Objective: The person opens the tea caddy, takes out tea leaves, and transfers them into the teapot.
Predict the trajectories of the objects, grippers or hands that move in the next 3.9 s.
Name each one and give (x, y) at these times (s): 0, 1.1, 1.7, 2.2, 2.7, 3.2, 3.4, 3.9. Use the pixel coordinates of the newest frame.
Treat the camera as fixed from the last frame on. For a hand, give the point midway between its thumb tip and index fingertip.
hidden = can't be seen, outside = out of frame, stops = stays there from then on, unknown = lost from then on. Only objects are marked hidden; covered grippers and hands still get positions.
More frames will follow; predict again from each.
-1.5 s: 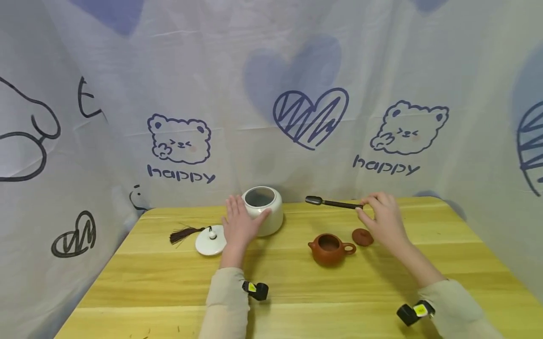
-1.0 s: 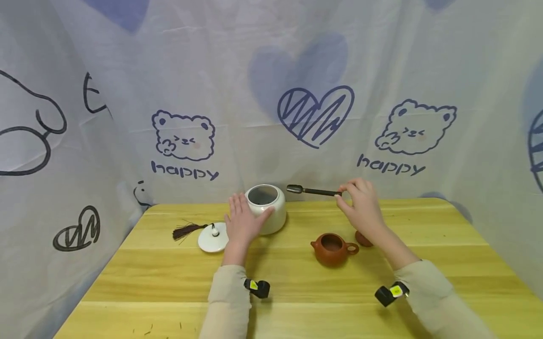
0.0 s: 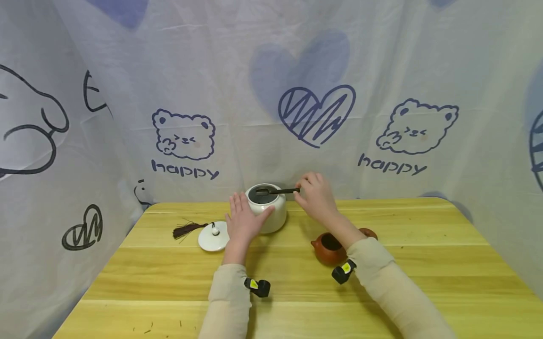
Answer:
right hand: (293, 190) (273, 189) (275, 186) (275, 184) (274, 188) (273, 188) (276, 188) (279, 187)

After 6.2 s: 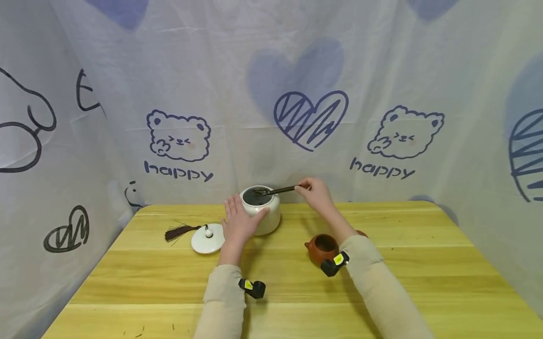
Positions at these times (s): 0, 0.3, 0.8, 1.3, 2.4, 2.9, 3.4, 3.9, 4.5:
dark wooden tea scoop: (280, 190) (282, 192) (282, 193) (283, 191) (306, 196) (333, 207) (358, 221) (360, 229) (356, 236)
scoopful of tea leaves: (260, 194) (260, 192) (261, 193) (263, 190) (283, 193) (306, 203) (330, 215) (333, 224) (330, 232)
right hand: (293, 187) (294, 189) (294, 191) (296, 190) (321, 196) (351, 209) (377, 225) (379, 230) (374, 236)

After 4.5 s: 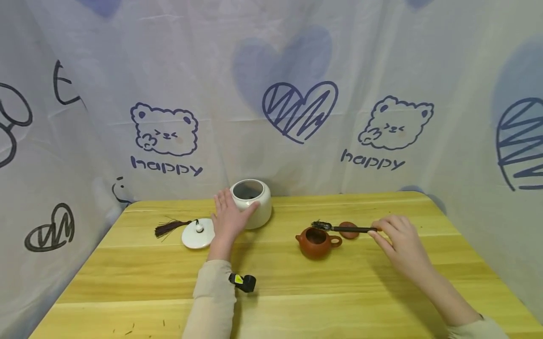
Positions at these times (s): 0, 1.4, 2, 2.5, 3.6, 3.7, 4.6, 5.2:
dark wooden tea scoop: (346, 229) (343, 233) (343, 233) (340, 233) (344, 228) (344, 228) (338, 224) (323, 201)
scoopful of tea leaves: (321, 225) (318, 233) (318, 233) (316, 236) hidden hidden hidden hidden
right hand: (364, 229) (360, 232) (360, 231) (356, 231) (357, 226) (358, 224) (355, 222) (338, 200)

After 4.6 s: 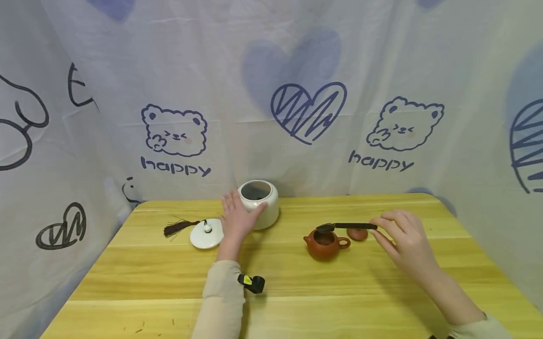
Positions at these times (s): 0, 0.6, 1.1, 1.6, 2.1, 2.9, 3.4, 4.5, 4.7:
dark wooden tea scoop: (347, 225) (331, 202) (309, 186) (286, 181) (275, 183) (267, 189) stops
right hand: (364, 224) (347, 201) (325, 185) (297, 178) (282, 178) (269, 181) (267, 185) (271, 184) (273, 183)

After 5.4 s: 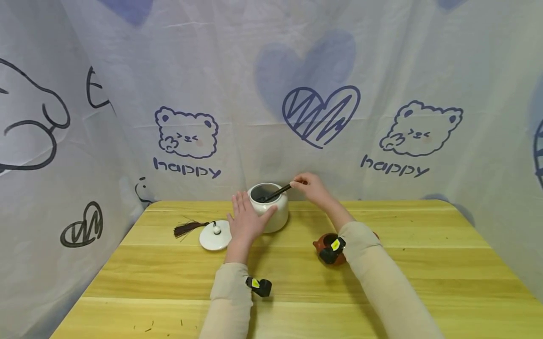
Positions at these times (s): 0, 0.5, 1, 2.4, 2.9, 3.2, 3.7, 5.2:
dark wooden tea scoop: (284, 188) (287, 187) (292, 186) (297, 188) (308, 193) (321, 200) (349, 215) (363, 240)
scoopful of tea leaves: (264, 200) (265, 195) (269, 190) (274, 187) (285, 192) (297, 197) (323, 210) (336, 239)
right hand: (288, 183) (296, 181) (302, 180) (309, 187) (323, 194) (338, 199) (370, 217) (383, 240)

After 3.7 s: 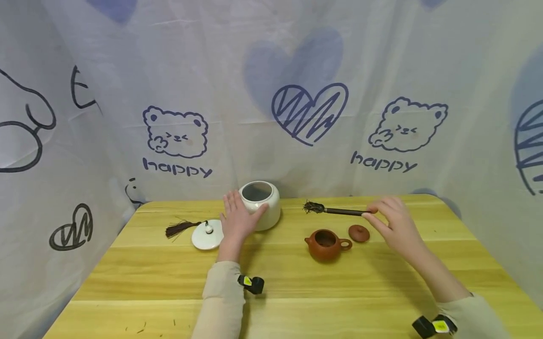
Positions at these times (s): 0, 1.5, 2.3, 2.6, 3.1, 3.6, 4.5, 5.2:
dark wooden tea scoop: (339, 211) (353, 236) (351, 237) (351, 237) (351, 237) (350, 237) (353, 233) (355, 233)
scoopful of tea leaves: (314, 207) (327, 235) (327, 236) (327, 237) (326, 238) (326, 238) hidden hidden
right hand: (359, 213) (373, 235) (370, 238) (370, 238) (368, 238) (368, 238) (370, 233) (374, 234)

